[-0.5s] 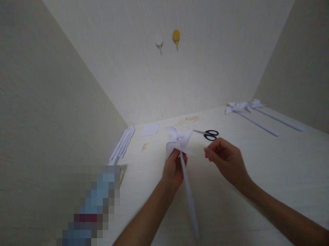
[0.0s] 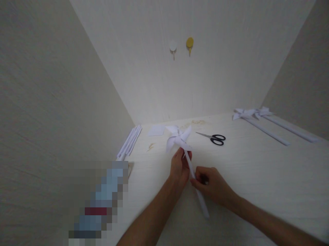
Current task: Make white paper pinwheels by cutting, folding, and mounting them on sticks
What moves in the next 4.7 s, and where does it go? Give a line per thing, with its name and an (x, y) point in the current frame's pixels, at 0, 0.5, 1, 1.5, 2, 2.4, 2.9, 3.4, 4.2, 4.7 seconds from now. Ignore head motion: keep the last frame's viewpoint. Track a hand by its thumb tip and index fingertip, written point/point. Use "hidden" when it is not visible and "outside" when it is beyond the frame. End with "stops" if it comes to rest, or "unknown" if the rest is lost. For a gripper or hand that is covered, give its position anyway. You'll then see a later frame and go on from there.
white paper pinwheel head: (178, 138) (168, 150) (168, 150) (170, 147) (170, 149) (170, 147) (188, 147) (194, 148) (195, 153) (195, 158)
rolled white paper stick: (196, 182) (197, 171) (194, 185) stops
left hand: (184, 148)/(185, 147) (189, 152)/(192, 151) (197, 159)/(200, 158) (167, 156)/(169, 151) (167, 157)/(165, 147) (169, 157)/(164, 146) (189, 155)/(191, 148) (192, 160)/(193, 151) (190, 158)/(195, 152) (190, 161)/(196, 162)
right hand: (194, 180)/(202, 185) (197, 173)/(204, 177) (207, 147)/(211, 152) (184, 143)/(180, 143) (174, 150)/(175, 152) (174, 150)/(178, 153) (195, 157)/(191, 156) (201, 160)/(195, 160) (201, 157)/(197, 158) (199, 161)/(195, 163)

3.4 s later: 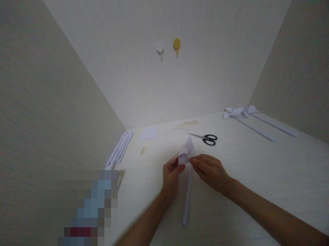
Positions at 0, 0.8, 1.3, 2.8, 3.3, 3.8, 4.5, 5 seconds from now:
white paper pinwheel head: (186, 152) (187, 158) (187, 163) (189, 164) (198, 152) (199, 150) (196, 151) (200, 147)
rolled white paper stick: (188, 193) (188, 193) (188, 193) (188, 186) (188, 186) (129, 132) hidden hidden
rolled white paper stick: hidden hidden hidden hidden hidden hidden (118, 151) (144, 131)
left hand: (185, 165)/(185, 155) (183, 162)/(187, 156) (183, 166)/(189, 166) (185, 166)/(187, 164) (188, 172)/(181, 160) (127, 138)/(129, 135) (123, 148)/(120, 149) (142, 125)/(146, 125)
right hand: (193, 164)/(188, 165) (194, 161)/(190, 162) (192, 165)/(188, 167) (187, 166)/(188, 161) (196, 154)/(197, 154) (197, 152)/(199, 151) (195, 154)/(196, 153) (197, 151)/(198, 150)

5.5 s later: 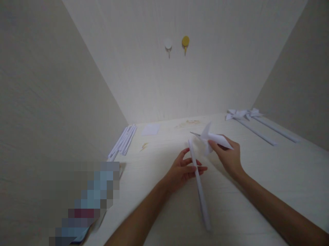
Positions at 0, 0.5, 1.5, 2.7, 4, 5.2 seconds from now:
white paper pinwheel head: (211, 140) (201, 143) (202, 142) (195, 144) (196, 151) (195, 155)
rolled white paper stick: (199, 182) (202, 191) (196, 192) (197, 190) (177, 193) (168, 196)
left hand: (198, 168)/(192, 149) (201, 178)/(195, 149) (198, 165)/(196, 150) (195, 162)/(195, 150) (192, 157)/(190, 147) (190, 159)/(192, 151)
right hand: (210, 142)/(210, 139) (206, 148)/(202, 145) (207, 149)/(203, 144) (206, 149)/(196, 147) (202, 158)/(202, 161) (200, 161)/(203, 166)

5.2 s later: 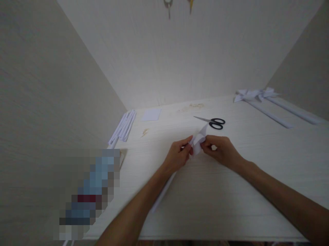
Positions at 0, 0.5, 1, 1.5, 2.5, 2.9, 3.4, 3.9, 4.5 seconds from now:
white paper pinwheel head: (198, 140) (198, 141) (196, 141) (197, 141) (173, 129) (170, 121) (169, 117) (163, 117) (222, 94)
rolled white paper stick: (170, 181) (169, 181) (176, 184) (174, 182) (178, 174) (185, 162) (188, 154) (188, 137) (240, 115)
left hand: (193, 145)/(195, 136) (192, 146)/(197, 139) (194, 146)/(195, 155) (193, 146)/(194, 137) (177, 136)/(176, 138) (179, 135)/(181, 132) (186, 139)/(185, 137) (184, 136)/(184, 135) (185, 139)/(184, 135)
right hand: (203, 147)/(207, 152) (203, 148)/(207, 153) (203, 143)/(204, 145) (200, 147)/(205, 151) (184, 163)/(193, 168) (185, 164)/(196, 166) (189, 157)/(197, 158) (194, 146)/(196, 147) (240, 121)/(244, 124)

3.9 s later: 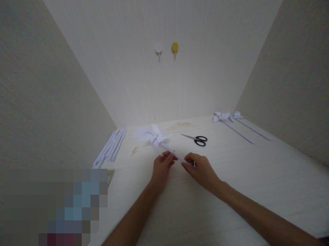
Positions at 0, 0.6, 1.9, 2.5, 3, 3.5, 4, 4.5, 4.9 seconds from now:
white paper pinwheel head: (155, 137) (204, 117) (211, 119) (208, 119) stops
rolled white paper stick: (177, 156) (219, 135) (224, 133) (222, 134) stops
left hand: (174, 154)/(174, 153) (175, 156)/(175, 153) (176, 157)/(175, 153) (177, 157)/(175, 153) (178, 158)/(176, 155) (180, 160)/(178, 163) (163, 150)/(161, 151) unknown
right hand: (184, 163)/(185, 164) (220, 139)/(223, 141) (225, 135)/(227, 135) (222, 135)/(225, 135) (206, 137)/(209, 140) (188, 163)/(192, 167) stops

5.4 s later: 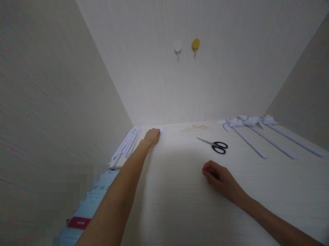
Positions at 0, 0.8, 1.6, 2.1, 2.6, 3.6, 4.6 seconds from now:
white square paper sheet: hidden (159, 132) (160, 132) (159, 126) (203, 145) (191, 169) (193, 176)
left hand: (158, 134)/(158, 135) (158, 133)/(158, 134) (157, 133)/(157, 134) (157, 123)/(156, 124) (189, 149)/(182, 157) (182, 160)/(176, 169) (190, 166)/(188, 172)
right hand: (204, 172)/(205, 175) (204, 172)/(205, 176) (204, 172)/(205, 176) (205, 173)/(205, 176) (209, 165)/(206, 159) (211, 173)/(203, 167) (203, 179)/(205, 181)

